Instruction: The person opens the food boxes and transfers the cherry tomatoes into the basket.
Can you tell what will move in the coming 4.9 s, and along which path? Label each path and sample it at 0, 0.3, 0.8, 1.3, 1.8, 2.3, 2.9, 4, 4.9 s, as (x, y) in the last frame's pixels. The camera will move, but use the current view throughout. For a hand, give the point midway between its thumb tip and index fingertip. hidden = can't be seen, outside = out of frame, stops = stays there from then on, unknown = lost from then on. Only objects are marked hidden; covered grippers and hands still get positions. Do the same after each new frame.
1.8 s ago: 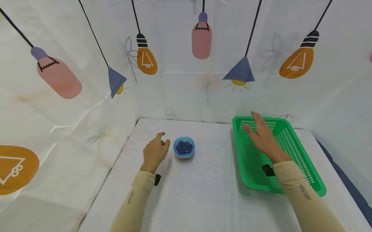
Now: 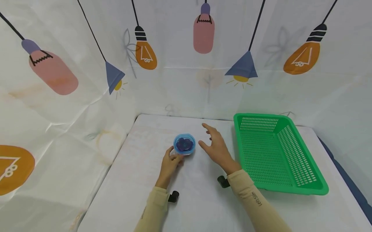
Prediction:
blue plastic lid: (184, 143) (184, 143) (184, 143) (184, 144) (184, 144) (184, 141) (182, 137) (190, 123) (192, 129)
right hand: (201, 134) (195, 144) (190, 151) (189, 152) (188, 154) (188, 151) (187, 141) (200, 124) (200, 134)

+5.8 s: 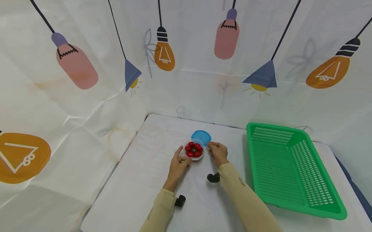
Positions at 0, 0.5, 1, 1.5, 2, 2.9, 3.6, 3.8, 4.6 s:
red cherry tomato: (188, 148) (188, 148) (188, 148) (187, 148) (187, 148) (189, 141) (203, 127) (209, 123) (237, 116)
right hand: (211, 144) (203, 138) (189, 146) (187, 150) (187, 150) (188, 142) (204, 128) (210, 124) (240, 116)

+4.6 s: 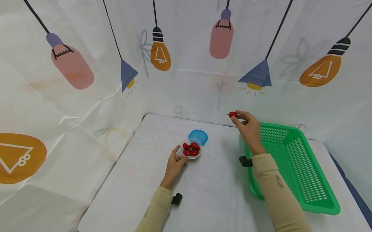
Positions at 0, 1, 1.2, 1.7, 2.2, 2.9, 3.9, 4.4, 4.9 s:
red cherry tomato: (232, 115) (255, 124) (252, 129) (251, 138) (251, 141) stops
right hand: (235, 115) (259, 125) (256, 130) (255, 139) (255, 142) (255, 129) (219, 124) (201, 135) (191, 147)

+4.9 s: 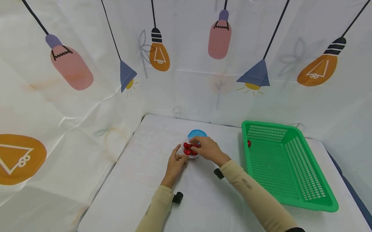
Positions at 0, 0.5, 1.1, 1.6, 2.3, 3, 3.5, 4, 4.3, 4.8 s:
right hand: (191, 147) (190, 151) (189, 153) (188, 154) (187, 154) (188, 154) (187, 152) (186, 153) (185, 153) (186, 148)

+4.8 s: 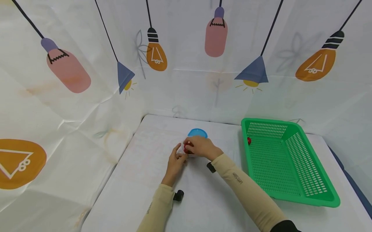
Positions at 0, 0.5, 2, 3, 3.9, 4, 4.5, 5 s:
red cherry tomato: (187, 144) (191, 136) (244, 114) (256, 129) (254, 139) stops
right hand: (186, 147) (190, 138) (247, 113) (258, 129) (256, 141) (256, 141) (257, 140) (254, 130)

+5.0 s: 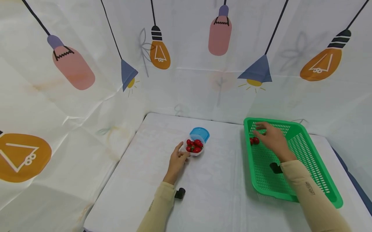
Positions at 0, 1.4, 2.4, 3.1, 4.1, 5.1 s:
red cherry tomato: (198, 150) (198, 150) (198, 150) (197, 149) (198, 147) (209, 134)
right hand: (257, 129) (201, 143) (197, 150) (193, 153) (194, 151) (206, 136)

